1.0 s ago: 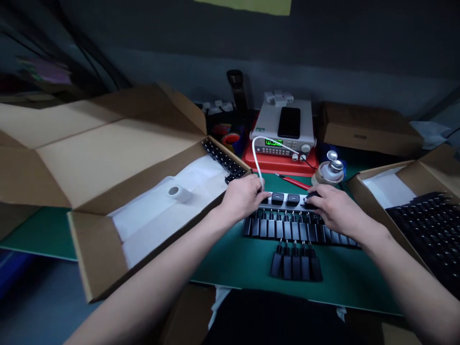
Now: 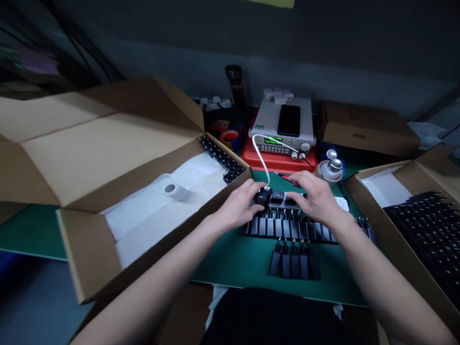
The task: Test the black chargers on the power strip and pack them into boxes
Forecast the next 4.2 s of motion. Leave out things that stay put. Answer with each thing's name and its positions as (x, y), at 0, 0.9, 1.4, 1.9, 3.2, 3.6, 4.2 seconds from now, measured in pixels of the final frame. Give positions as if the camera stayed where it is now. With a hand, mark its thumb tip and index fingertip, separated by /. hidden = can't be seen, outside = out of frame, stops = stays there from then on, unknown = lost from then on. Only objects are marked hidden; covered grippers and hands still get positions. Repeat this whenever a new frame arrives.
white USB test cable: (254, 144) (248, 149) (249, 150) (277, 143) (274, 142) (276, 139) (310, 130)
pair of black chargers: (262, 196) (202, 157) (210, 162) (219, 168) stops
pair of black chargers: (258, 226) (258, 226) (258, 226) (258, 226) (261, 195) (255, 194) hidden
left hand: (261, 206)/(267, 187) (214, 173)/(214, 152) unknown
right hand: (287, 194)/(284, 183) (277, 188)/(275, 191) (277, 188)/(274, 191) (291, 182)/(288, 183) (290, 193)/(296, 196) (289, 193)/(295, 197) (310, 189)/(309, 189)

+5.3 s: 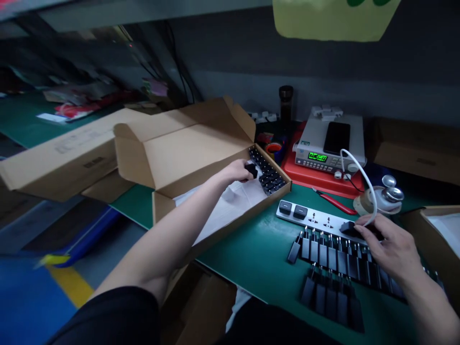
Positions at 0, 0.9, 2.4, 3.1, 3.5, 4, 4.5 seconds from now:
white USB test cable: (357, 163) (356, 167) (392, 167) (325, 194) (323, 195) (321, 196) (319, 199)
pair of black chargers: (251, 170) (253, 165) (266, 167) hidden hidden hidden hidden
pair of black chargers: (299, 250) (299, 250) (290, 253) (337, 223) (337, 224) (326, 220) hidden
left hand: (254, 179)/(254, 169) (250, 181)/(254, 162) (288, 259)/(295, 247) (326, 223)/(336, 227) (330, 226)/(339, 226) (319, 217)/(327, 218) (336, 230)/(349, 218)
right hand: (358, 227)/(356, 223) (359, 227)/(358, 227) (394, 232)/(390, 229) (390, 232)/(377, 232) (384, 231)/(374, 230) (384, 231)/(373, 228) (386, 231)/(379, 229)

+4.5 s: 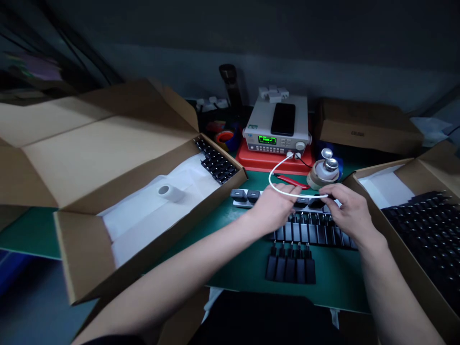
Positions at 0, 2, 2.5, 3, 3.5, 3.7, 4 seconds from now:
white USB test cable: (271, 180) (236, 135) (236, 135) (236, 135) (235, 135) (238, 136) (234, 144)
pair of black chargers: (308, 202) (198, 162) (204, 160) (198, 156) hidden hidden hidden
pair of black chargers: (305, 270) (305, 270) (308, 252) (311, 231) (315, 207) (302, 203) (302, 202)
left hand: (288, 205)/(299, 192) (197, 167)/(205, 159) (209, 171)/(207, 158) (199, 170)/(195, 151) (236, 194)/(237, 195) (245, 192)/(248, 190) (258, 191)/(254, 189)

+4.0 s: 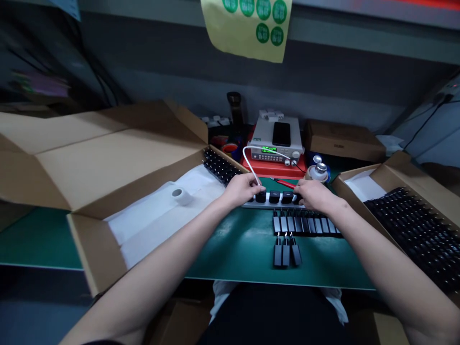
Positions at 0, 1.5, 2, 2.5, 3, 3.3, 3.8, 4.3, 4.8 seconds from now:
white USB test cable: (244, 151) (282, 142) (256, 163) (256, 161) (254, 161) (253, 161) (292, 146) (258, 166) (259, 166)
pair of black chargers: (255, 196) (260, 194) (199, 157) (200, 157) (205, 153) (211, 153) hidden hidden hidden
pair of black chargers: (282, 255) (282, 255) (282, 255) (282, 255) (282, 255) (282, 255) (284, 252) (276, 248) (249, 199)
left hand: (264, 189)/(261, 188) (263, 207)/(263, 192) (215, 171)/(211, 151) (205, 170)/(201, 162) (206, 147)/(207, 155) unknown
right hand: (302, 200)/(298, 197) (273, 179)/(271, 180) (275, 187)/(273, 190) (275, 187)/(271, 189) (275, 187)/(272, 190) (276, 187)/(274, 190) (289, 179)/(288, 180) (290, 188)/(288, 192) (289, 188)/(287, 191)

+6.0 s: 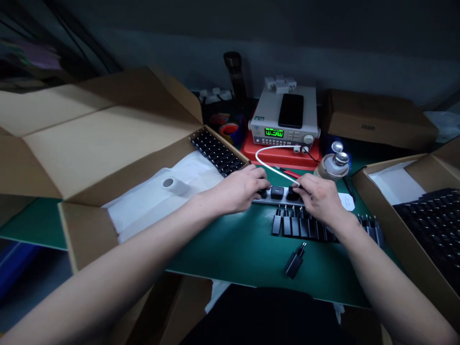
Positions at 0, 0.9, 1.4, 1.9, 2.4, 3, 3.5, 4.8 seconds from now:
white USB test cable: (257, 156) (270, 164) (274, 162) (276, 160) (276, 162) (343, 138) (301, 159) (312, 147)
pair of black chargers: (285, 194) (286, 193) (299, 194) (197, 165) (210, 180) (220, 171) stops
pair of black chargers: (282, 225) (282, 225) (282, 225) (282, 225) (282, 225) (280, 225) (275, 217) (295, 191)
left hand: (259, 193)/(269, 189) (271, 197)/(277, 187) (291, 205)/(298, 188) (207, 178)/(209, 153) (213, 165)/(218, 175) (291, 237)/(284, 215) (269, 226)/(280, 212) (306, 200)/(309, 193)
right hand: (297, 187)/(295, 192) (315, 189)/(311, 191) (314, 189)/(310, 187) (313, 191)/(309, 186) (313, 191)/(310, 186) (335, 182)/(333, 181) (336, 191)/(334, 191) (326, 193)/(330, 196)

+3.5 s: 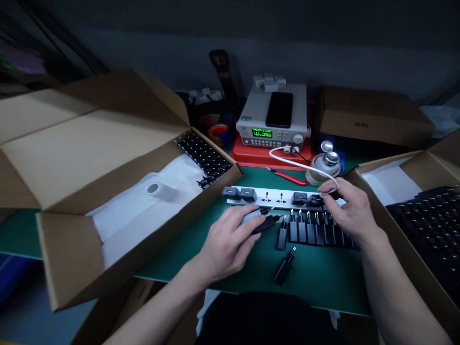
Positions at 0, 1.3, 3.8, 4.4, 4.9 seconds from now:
white USB test cable: (289, 161) (300, 148) (223, 127) (225, 127) (236, 124)
pair of black chargers: (260, 223) (284, 194) (276, 196) stops
pair of black chargers: hidden hidden (347, 239) (344, 224) (300, 197)
left hand: (254, 233)/(265, 218) (295, 204)/(299, 196) (191, 182)/(195, 162) (228, 189)/(231, 190) (247, 192)/(251, 193)
right hand: (324, 194)/(322, 195) (314, 197)/(318, 200) (332, 243)/(346, 229) (343, 234)/(344, 218) (301, 204)/(296, 197)

